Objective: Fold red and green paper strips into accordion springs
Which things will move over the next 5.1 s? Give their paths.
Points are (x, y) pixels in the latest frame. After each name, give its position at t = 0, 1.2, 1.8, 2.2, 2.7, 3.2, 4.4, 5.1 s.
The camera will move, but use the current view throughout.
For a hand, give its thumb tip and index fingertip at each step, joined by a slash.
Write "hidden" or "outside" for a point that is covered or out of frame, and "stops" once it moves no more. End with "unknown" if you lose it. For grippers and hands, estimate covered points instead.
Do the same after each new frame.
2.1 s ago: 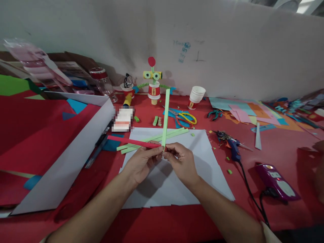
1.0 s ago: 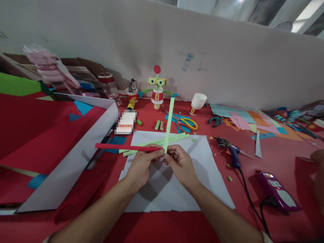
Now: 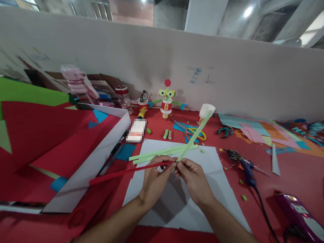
red paper strip: (133, 171) (132, 167) (134, 160) (128, 169) (134, 159) (128, 179) (141, 157) (217, 182)
light green paper strip: (194, 137) (192, 136) (190, 138) (203, 145) (180, 134) (177, 131) (183, 133) (177, 134)
left hand: (174, 162)/(173, 161) (179, 166)/(180, 162) (179, 166)/(179, 165) (178, 167)/(178, 166) (176, 159)/(175, 162) (175, 159)/(174, 162) (177, 163)/(177, 159) (177, 161)/(177, 165)
right hand: (177, 162)/(174, 164) (178, 163)/(178, 171) (177, 163)/(177, 170) (176, 165)/(178, 173) (176, 162)/(173, 167) (177, 165)/(175, 167) (180, 161)/(182, 164) (177, 164)/(177, 165)

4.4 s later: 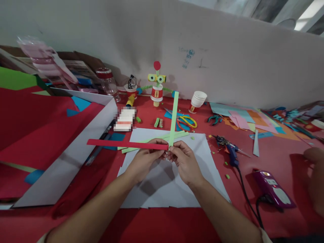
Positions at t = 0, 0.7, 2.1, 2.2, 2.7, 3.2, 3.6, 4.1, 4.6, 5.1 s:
red paper strip: (129, 144) (205, 164) (194, 139) (194, 138) (185, 125) (165, 121) (165, 122) (165, 118) (179, 119) (185, 126)
light green paper strip: (174, 119) (167, 121) (147, 127) (145, 130) (147, 134) (138, 144) (143, 145) (135, 145) (130, 147) (130, 183)
left hand: (166, 149)/(167, 145) (167, 147)/(167, 151) (168, 151)/(167, 153) (167, 151)/(166, 151) (167, 148)/(164, 153) (163, 145)/(163, 147) (165, 148)/(165, 148) (167, 147)/(167, 151) (165, 147)/(167, 149) (163, 151)/(169, 152)
right hand: (170, 147)/(172, 150) (167, 150)/(168, 151) (165, 152)/(165, 152) (165, 153)/(164, 152) (161, 156)/(161, 150) (164, 152)/(164, 143) (167, 152)/(164, 148) (167, 152)/(165, 151) (169, 146)/(165, 146) (168, 149)/(169, 153)

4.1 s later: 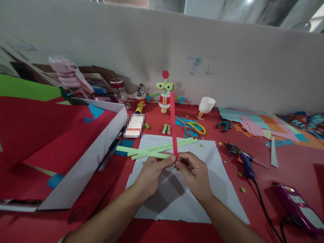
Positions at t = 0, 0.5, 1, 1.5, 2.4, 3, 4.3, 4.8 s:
red paper strip: (174, 126) (187, 127) (194, 134) (182, 136) (180, 132) (181, 132) (168, 130) (157, 149)
light green paper strip: (145, 153) (139, 155) (140, 193) (144, 144) (141, 151) (142, 152) (200, 153) (193, 139)
left hand: (176, 155)/(176, 159) (174, 156)/(175, 157) (172, 160)/(178, 161) (174, 156)/(175, 158) (175, 156)/(173, 154) (174, 159)/(173, 154) (172, 154)/(171, 149) (178, 161)/(178, 161)
right hand: (176, 161)/(174, 159) (178, 154)/(174, 154) (176, 158)/(177, 162) (177, 154)/(177, 158) stops

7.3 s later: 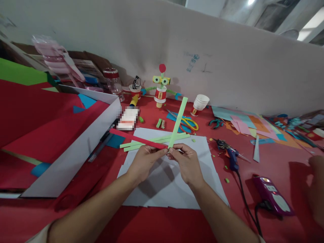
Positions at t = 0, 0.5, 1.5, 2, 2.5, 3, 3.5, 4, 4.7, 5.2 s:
red paper strip: (139, 140) (131, 145) (199, 165) (195, 151) (194, 148) (196, 148) (193, 144) (185, 135) (182, 127) (185, 129)
light green paper strip: (178, 122) (175, 124) (169, 124) (167, 123) (157, 123) (154, 124) (143, 135) (148, 142) (143, 137) (143, 139)
left hand: (169, 150)/(172, 151) (166, 150)/(165, 147) (168, 150)/(166, 149) (165, 145)/(165, 148) (166, 148)/(163, 152) (168, 151)/(162, 144) (167, 156)/(163, 148) (167, 156)/(158, 149) (169, 149)/(165, 149) (170, 149)/(172, 154)
right hand: (170, 149)/(171, 149) (170, 149)/(171, 148) (167, 151)/(166, 148) (170, 148)/(169, 147) (166, 152)/(166, 148) (164, 155)/(162, 155) (161, 158)/(159, 158) (162, 157)/(161, 156) (168, 149)/(165, 149) (171, 149)/(169, 150)

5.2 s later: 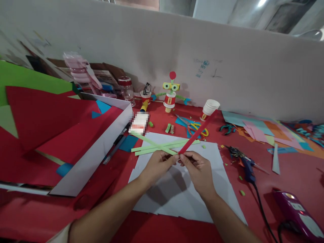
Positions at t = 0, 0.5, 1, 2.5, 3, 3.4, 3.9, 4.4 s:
red paper strip: (196, 135) (183, 127) (177, 127) (184, 120) (184, 122) (180, 121) (172, 120) (168, 119)
light green paper strip: (154, 144) (147, 144) (155, 145) (156, 136) (159, 139) (151, 140) stops
left hand: (181, 156)/(182, 160) (176, 151)/(174, 156) (173, 152)/(171, 153) (177, 145)/(171, 149) (175, 143)/(172, 144) (179, 146)/(176, 146) (175, 144)/(171, 140) (170, 142)/(167, 141)
right hand: (181, 155)/(180, 156) (179, 155)/(177, 153) (173, 157)/(174, 150) (176, 146)/(174, 144) (178, 146)/(174, 144) (178, 145)/(176, 143) (179, 146)/(177, 138) (190, 142)/(192, 138)

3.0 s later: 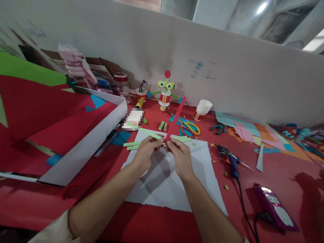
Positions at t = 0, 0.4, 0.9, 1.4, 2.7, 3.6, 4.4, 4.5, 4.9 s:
red paper strip: (175, 119) (172, 118) (164, 116) (160, 116) (174, 120) (163, 119) (164, 122) stops
light green paper strip: (150, 134) (142, 135) (142, 136) (142, 137) (143, 140) (187, 143) stops
right hand: (168, 141)/(165, 139) (168, 141)/(167, 139) (169, 141)/(168, 134) (179, 139)/(181, 134) (169, 141)/(170, 141) (166, 143)/(162, 143) (167, 140)/(164, 143) stops

